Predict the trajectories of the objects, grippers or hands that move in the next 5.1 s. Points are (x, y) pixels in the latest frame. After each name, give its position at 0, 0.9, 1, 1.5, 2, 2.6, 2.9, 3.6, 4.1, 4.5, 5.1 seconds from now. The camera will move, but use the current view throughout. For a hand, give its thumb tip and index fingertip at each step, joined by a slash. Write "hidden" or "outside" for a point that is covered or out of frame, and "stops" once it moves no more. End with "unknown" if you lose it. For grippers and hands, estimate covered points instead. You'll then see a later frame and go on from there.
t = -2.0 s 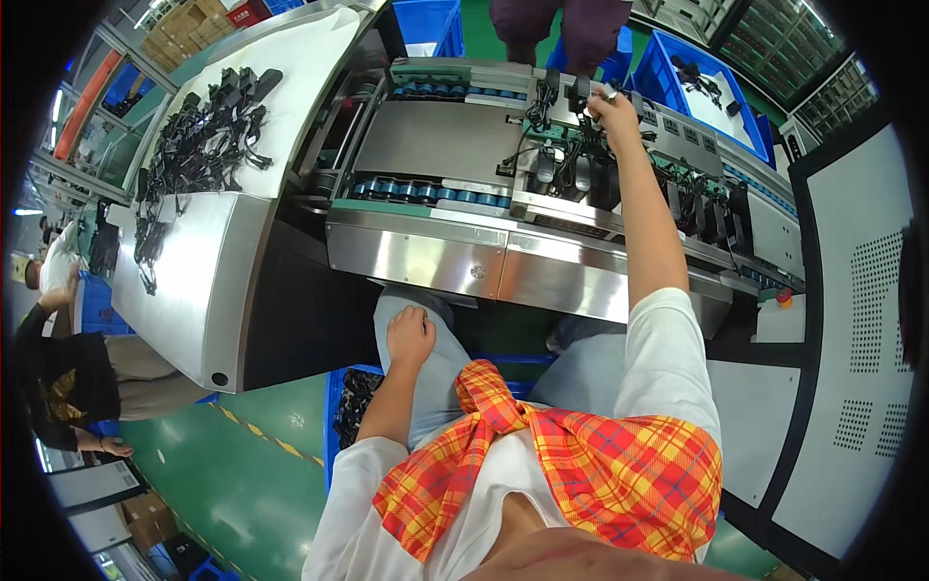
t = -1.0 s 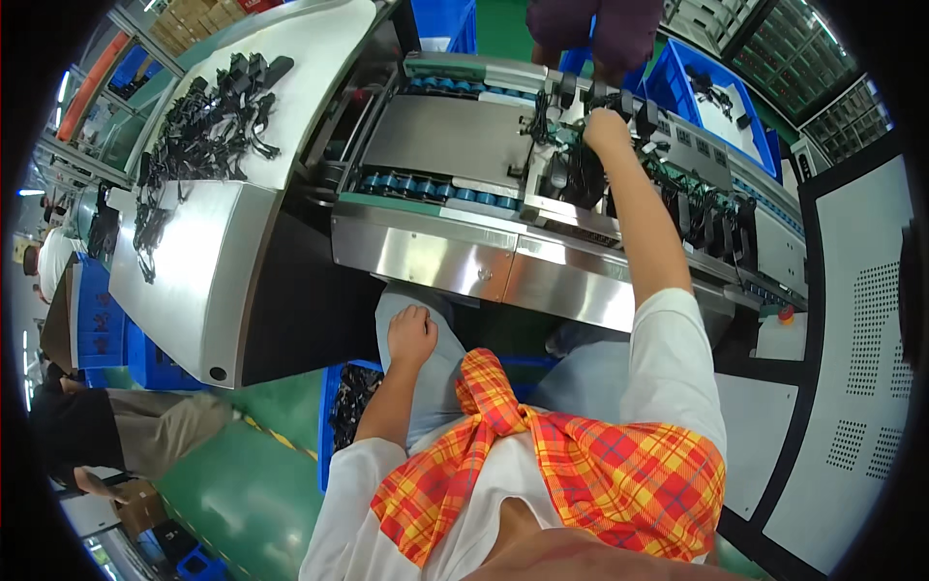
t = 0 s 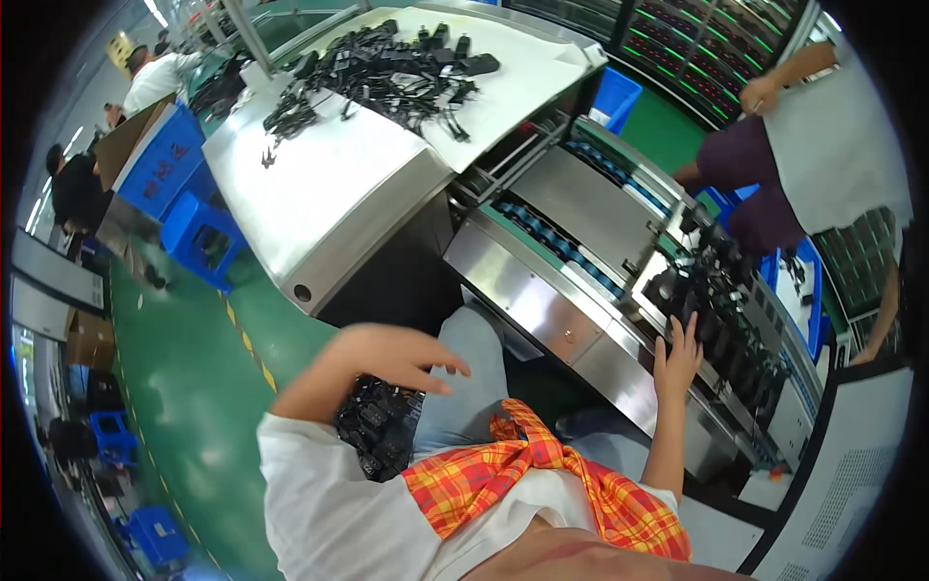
black power adapter with cable: hidden (356, 52) (366, 57) (384, 52) (355, 42) (314, 61) (315, 16) outside outside outside (599, 377)
black power adapter with cable: hidden hidden hidden hidden hidden hidden outside outside outside outside (549, 313)
left hand: (444, 389)/(462, 371) (379, 56)/(353, 46) (382, 62)/(356, 52) (404, 71)/(362, 55) (369, 53)/(337, 49) (308, 39)/(311, 47) outside/(305, 2) outside outside outside (551, 353)/(572, 296)

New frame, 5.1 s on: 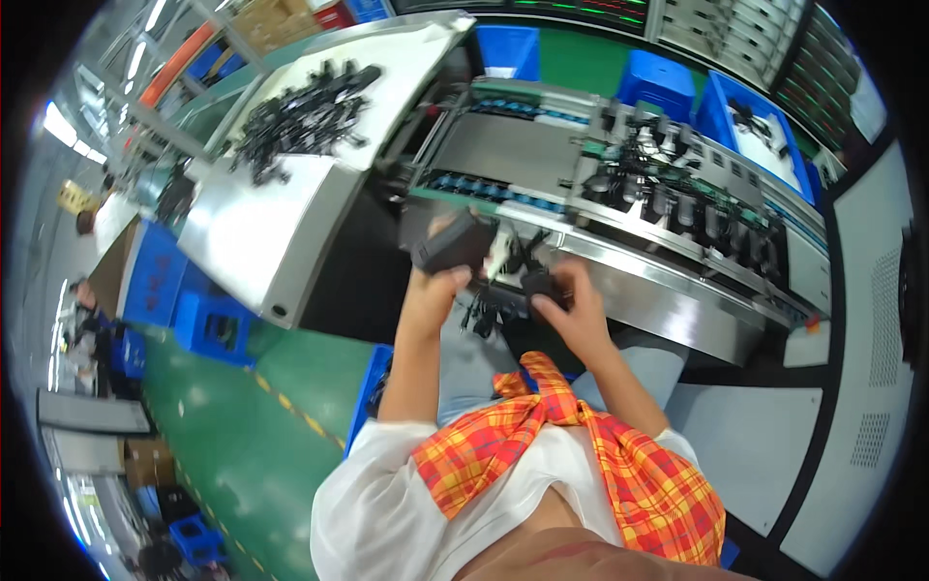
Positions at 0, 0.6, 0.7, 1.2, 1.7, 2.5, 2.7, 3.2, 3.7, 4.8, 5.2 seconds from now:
black power adapter with cable: (541, 286) (769, 231) (757, 190) (706, 153) stops
black power adapter with cable: (453, 244) (580, 310) (580, 308) (567, 288) (562, 284) (553, 281) (575, 309) (725, 247) (738, 166) (723, 160) (723, 160)
black power adapter with cable: (502, 301) (592, 341) hidden hidden hidden (561, 300) (574, 297) (608, 289) (593, 277) stops
left hand: (465, 276)/(473, 223) (574, 330)/(599, 308) (575, 327)/(598, 304) (562, 305)/(583, 286) (555, 301)/(579, 285) (550, 292)/(563, 290) (580, 307)/(586, 305) (613, 301)/(616, 279) (596, 288)/(592, 253) stops
right hand: (540, 303)/(556, 269) (783, 234)/(776, 221) (769, 183)/(759, 174) (703, 154)/(717, 139) (706, 156)/(718, 137) (617, 251)/(617, 221) (573, 330)/(586, 287) (724, 255)/(714, 234) (736, 161)/(738, 157) (707, 207)/(723, 200) (724, 215)/(724, 217)

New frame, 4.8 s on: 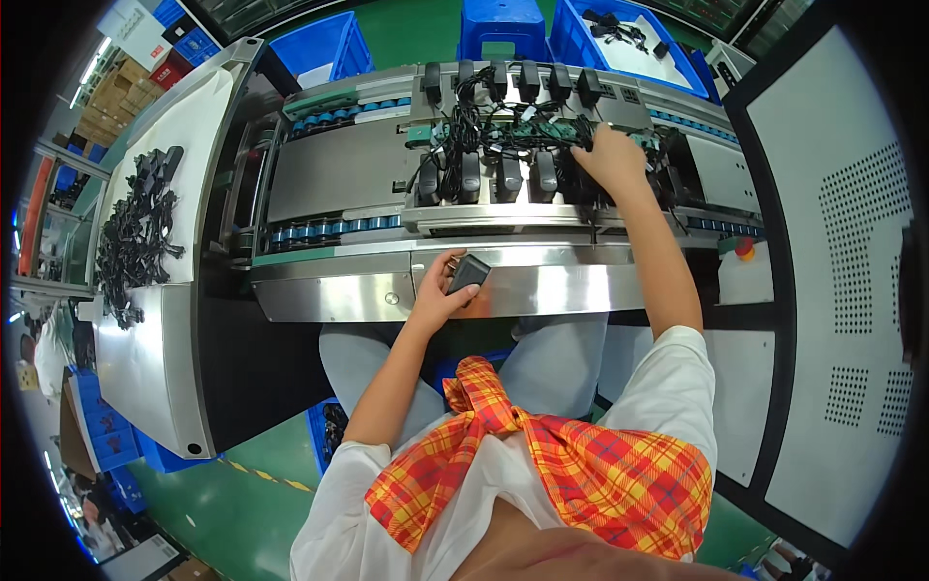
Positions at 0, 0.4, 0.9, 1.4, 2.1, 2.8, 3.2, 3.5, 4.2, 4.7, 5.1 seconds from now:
right hand: (581, 148)/(601, 133) (606, 151)/(607, 151) (593, 160)/(605, 167) (568, 102)/(573, 104) (570, 113)/(572, 110) (562, 134)/(565, 125) (662, 191)/(663, 183) (623, 133)/(626, 141) (588, 118)/(596, 114) (597, 118)/(605, 111) (589, 119)/(596, 113)

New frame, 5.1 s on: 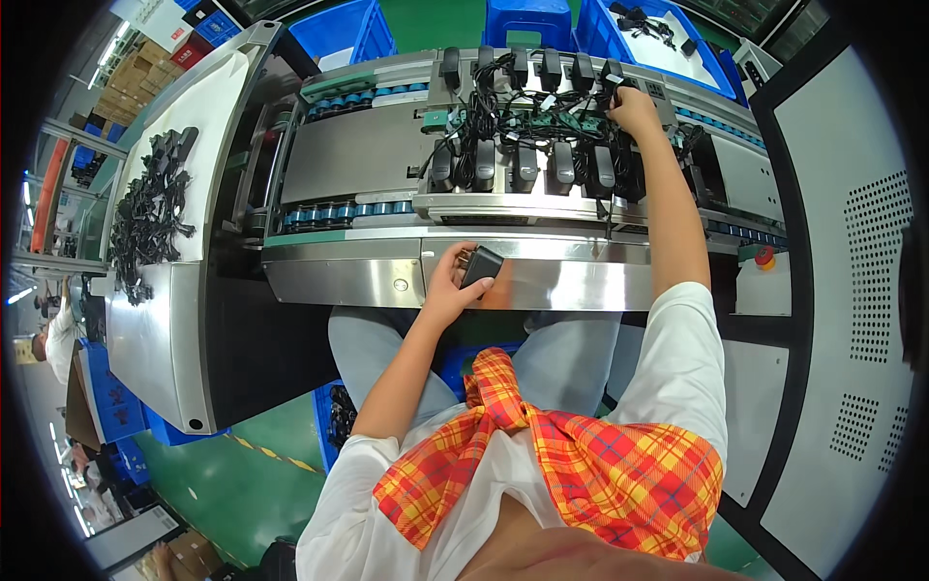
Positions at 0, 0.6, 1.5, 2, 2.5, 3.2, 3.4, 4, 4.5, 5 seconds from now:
black power adapter with cable: (480, 267) (481, 265) (685, 92) (642, 81) stops
left hand: (489, 284)/(476, 246) (490, 280)/(477, 243) (475, 287)/(479, 273) (470, 290)/(475, 276) (469, 288)/(475, 275) (470, 284)/(475, 269) stops
right hand: (611, 113)/(619, 107) (607, 114)/(614, 110) (682, 89)/(682, 81) (641, 90)/(658, 67) (637, 91)/(648, 71) (659, 202)/(670, 201) (665, 180)/(666, 184) (639, 118)/(643, 116) (629, 107)/(628, 105) (633, 107)/(633, 105)

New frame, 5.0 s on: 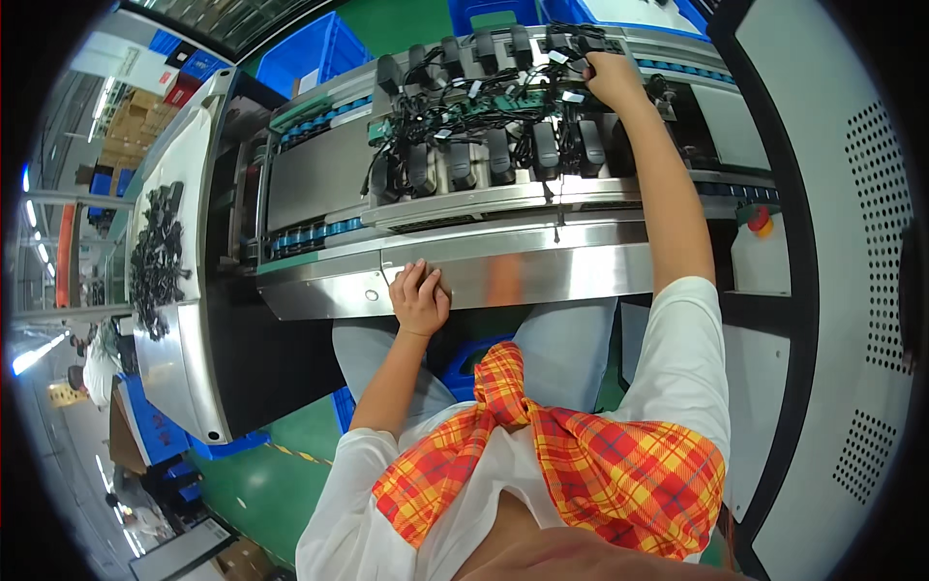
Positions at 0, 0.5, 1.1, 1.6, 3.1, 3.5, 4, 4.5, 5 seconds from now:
black power adapter with cable: (174, 195) (174, 195) (174, 195) (174, 195) (174, 195) (188, 184) (77, 259) (62, 284) (176, 304)
left hand: (437, 287)/(436, 270) (463, 276)/(458, 265) outside outside (173, 209)/(171, 201) (195, 184)/(180, 188) (73, 254)/(76, 247) (62, 274)/(53, 291) unknown
right hand: (589, 73)/(590, 70) (618, 65)/(620, 57) unknown

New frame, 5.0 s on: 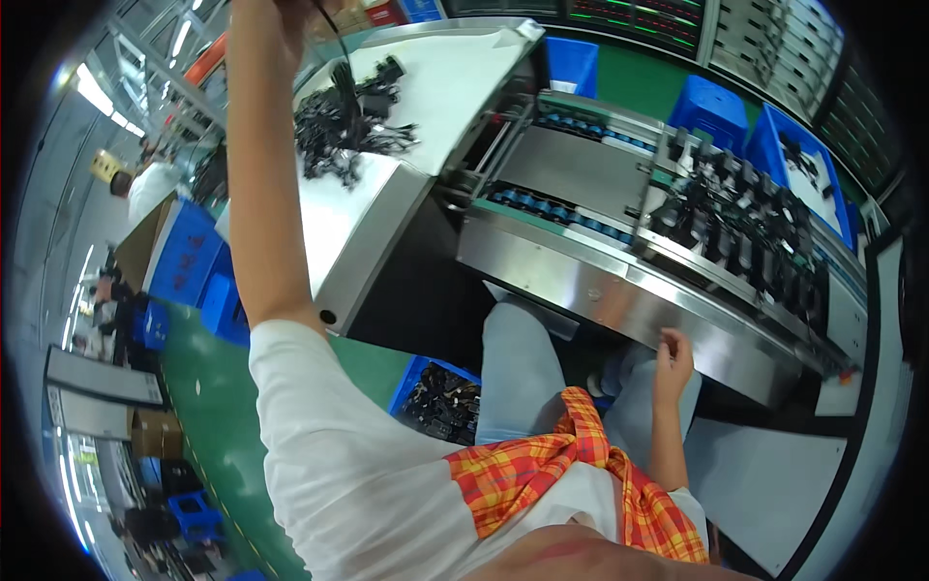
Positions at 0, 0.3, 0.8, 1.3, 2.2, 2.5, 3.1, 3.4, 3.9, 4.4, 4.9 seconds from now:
black power adapter with cable: (514, 156) (678, 318) (807, 252) (810, 228) stops
left hand: outside (666, 348)/(666, 292) (624, 301)/(624, 293) (618, 311)/(616, 303) (618, 313)/(619, 304) (622, 310)/(621, 302) (619, 309)/(619, 300) (625, 307)/(625, 297) (621, 309)/(620, 300) stops
right hand: (667, 345)/(665, 334) (651, 350)/(695, 324) (810, 261)/(805, 244) (808, 232)/(821, 228) (807, 232)/(816, 217) (803, 234)/(812, 217) (782, 305)/(786, 322) (836, 286)/(835, 285) (799, 252)/(803, 249) (793, 254)/(798, 253) (791, 254)/(796, 253)

